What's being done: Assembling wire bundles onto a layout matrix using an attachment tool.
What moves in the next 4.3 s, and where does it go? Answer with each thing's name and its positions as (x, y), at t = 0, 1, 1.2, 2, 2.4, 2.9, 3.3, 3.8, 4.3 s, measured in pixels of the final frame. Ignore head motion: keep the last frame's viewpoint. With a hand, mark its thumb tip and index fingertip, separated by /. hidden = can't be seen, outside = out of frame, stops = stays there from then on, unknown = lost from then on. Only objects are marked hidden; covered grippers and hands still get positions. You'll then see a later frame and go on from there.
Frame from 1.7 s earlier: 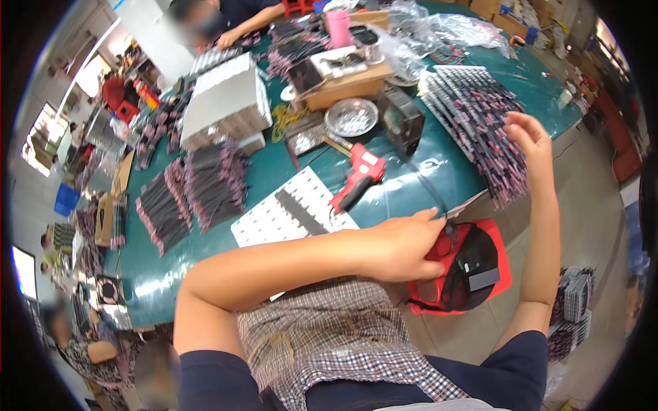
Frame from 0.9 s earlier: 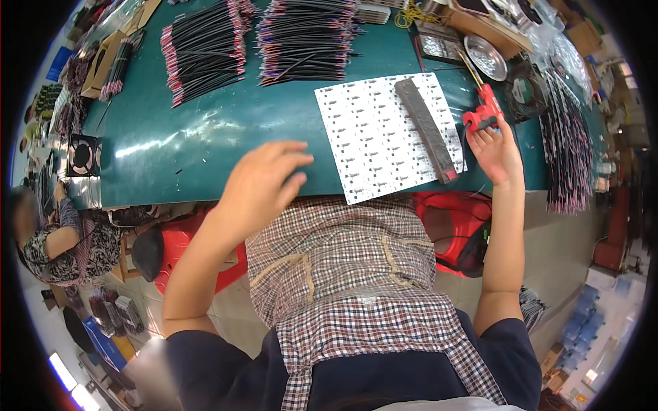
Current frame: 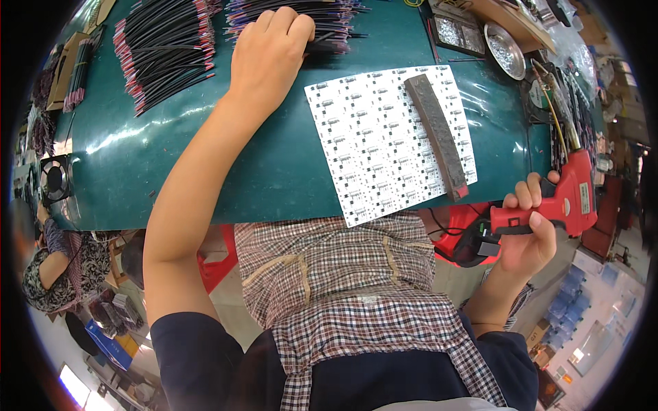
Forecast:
red soldering gun: (572, 190) (564, 210) (549, 198) (450, 162) (421, 150) (420, 147) (414, 146) (428, 148) (419, 148)
bunch of black wires: (308, 45) (171, 29) (178, 69) (271, 100) (280, 98) stops
left hand: (298, 49)/(308, 30) (164, 5)/(195, 1) (192, 37)/(210, 38) (288, 104)/(272, 96) (297, 101)/(283, 90) (293, 102)/(280, 89) (291, 103)/(278, 90) stops
right hand: (536, 217)/(549, 168) (516, 244)/(534, 193) (501, 243)/(516, 188) (421, 212)/(427, 175) (399, 195)/(403, 184) (399, 191)/(405, 186) (398, 191)/(401, 181) (407, 195)/(414, 180) (398, 199)/(401, 186)

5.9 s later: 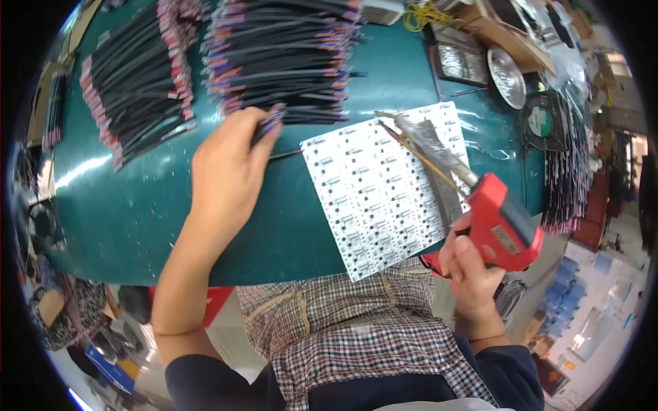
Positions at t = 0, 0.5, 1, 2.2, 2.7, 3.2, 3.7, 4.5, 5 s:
red soldering gun: (490, 206) (526, 190) (550, 153) (545, 124) (549, 126) (537, 135) (509, 117) (508, 119) (560, 125)
bunch of black wires: (263, 125) (246, 97) (298, 128) (302, 137) (247, 151) (247, 165) (214, 180) (209, 182) (207, 183)
left hand: (277, 131)/(266, 128) (269, 89)/(255, 103) (314, 124)/(300, 128) (318, 138)/(302, 135) (256, 156)/(240, 151) (242, 172)/(233, 166) (216, 181)/(208, 173) (211, 177)/(205, 175) (210, 176)/(204, 175)
right hand: (457, 237)/(458, 220) (516, 204)/(509, 199) (544, 157)/(533, 145) (539, 126)/(530, 115) (538, 130)/(532, 119) (527, 141)/(535, 124) (514, 148)/(525, 131) (521, 150)/(527, 128) (541, 128)/(538, 120)

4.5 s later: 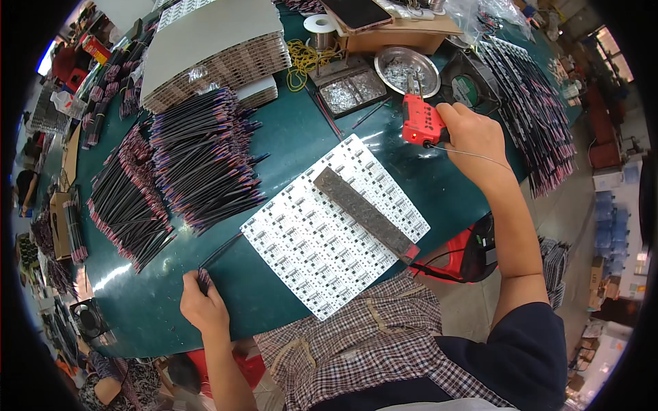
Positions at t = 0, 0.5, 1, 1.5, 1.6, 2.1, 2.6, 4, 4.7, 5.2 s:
red soldering gun: (421, 118) (472, 87) (475, 104) (473, 99) (474, 96) (474, 102) (487, 157) (378, 250) stops
bunch of black wires: (204, 279) (202, 281) (202, 281) (178, 284) (180, 279) (192, 278) (213, 261) (245, 241) stops
left hand: (204, 276)/(199, 276) (203, 275)/(198, 275) (202, 275)/(198, 275) (180, 270)/(178, 274) (181, 266)/(180, 270) (193, 268)/(187, 268) (225, 254)/(218, 253) (255, 243)/(243, 241) stops
right hand: (451, 138)/(443, 114) (452, 105)/(449, 98) (457, 112)/(452, 107) (451, 117)/(452, 109) (447, 116)/(450, 107) (452, 125)/(453, 117) (487, 184)/(463, 173) (364, 296)/(362, 280) (370, 287)/(370, 272) (363, 289)/(369, 281)

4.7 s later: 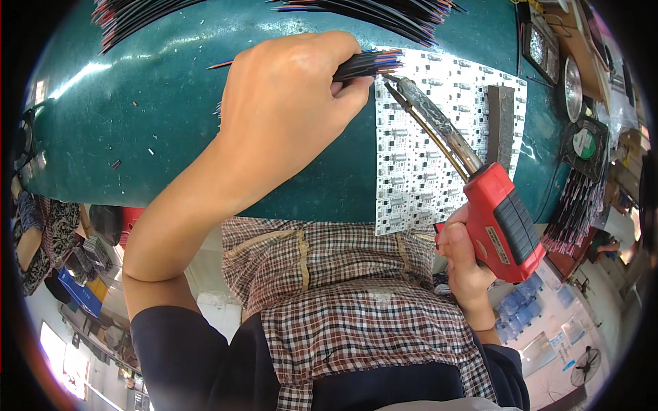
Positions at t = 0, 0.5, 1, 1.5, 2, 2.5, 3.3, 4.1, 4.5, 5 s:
red soldering gun: (491, 195) (497, 199) (493, 199) (483, 210) (496, 208) (493, 222) (473, 216) (468, 224) (472, 229) (481, 229)
bunch of black wires: (350, 67) (354, 66) (351, 55) (357, 51) (352, 35) (344, 88) (352, 92) (353, 86) (355, 85) (358, 72)
left hand: (360, 78)/(344, 69) (365, 78)/(351, 65) (361, 73)/(346, 59) (362, 77)/(345, 66) (365, 65)/(349, 50) (353, 92)/(342, 76) (358, 104)/(345, 85) (357, 100)/(349, 78) (358, 99)/(351, 76) (364, 91)/(354, 69)
right hand: (447, 228)/(454, 211) (448, 228)/(452, 221) (445, 231)/(449, 221) (430, 241)/(436, 225) (448, 234)/(456, 216) (445, 246)/(455, 223) (424, 248)/(431, 230) (422, 251)/(429, 232) (423, 254)/(429, 238) (428, 254)/(434, 237)

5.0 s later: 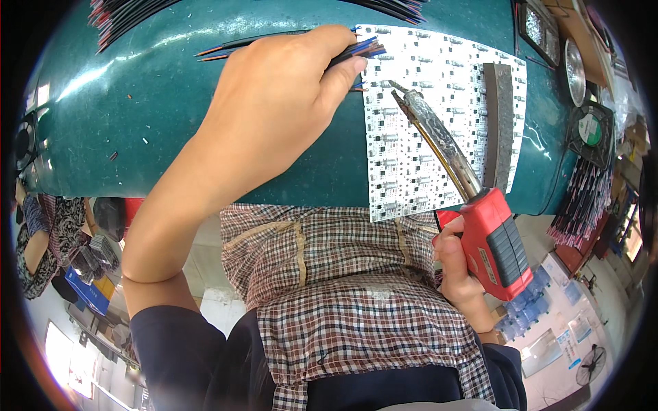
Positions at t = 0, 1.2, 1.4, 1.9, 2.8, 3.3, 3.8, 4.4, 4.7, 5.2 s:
red soldering gun: (486, 218) (470, 231) (468, 232) (464, 232) (474, 244) (467, 238) (460, 237) (460, 239) (463, 244) (478, 245)
bunch of black wires: (347, 53) (340, 103) (340, 99) (344, 99) (346, 128) (346, 124) (349, 124) (349, 120) (353, 119) (349, 101)
left hand: (354, 72)/(344, 51) (347, 110)/(335, 103) (344, 109)/(337, 99) (345, 111)/(340, 105) (350, 129)/(343, 120) (347, 135)/(341, 124) (348, 133)/(340, 124) (343, 135)/(342, 121) (346, 135)/(348, 121) (348, 112)/(340, 105)
right hand: (430, 245)/(436, 227) (423, 254)/(429, 237) (424, 254)/(430, 236) (423, 252)/(431, 237) (428, 264)/(436, 246) (424, 262)/(430, 244) (421, 260)/(426, 246) (420, 263)/(426, 250) (422, 264)/(429, 251) (431, 264)/(435, 248)

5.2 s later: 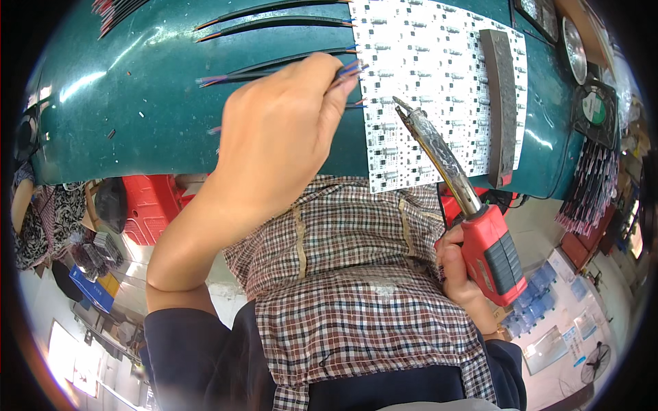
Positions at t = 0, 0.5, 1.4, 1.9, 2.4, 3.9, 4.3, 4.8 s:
red soldering gun: (484, 229) (471, 234) (472, 230) (473, 234) (482, 236) (473, 232) (467, 231) (479, 235)
bunch of black wires: (341, 74) (340, 125) (342, 111) (344, 104) (340, 84) (348, 124) (348, 122) (351, 118)
left hand: (341, 84)/(332, 79) (352, 127)/(340, 121) (346, 120)/(337, 114) (343, 120)/(338, 111) (334, 95)/(329, 83) (346, 129)/(341, 124) (344, 129)/(339, 125) (352, 124)/(344, 115)

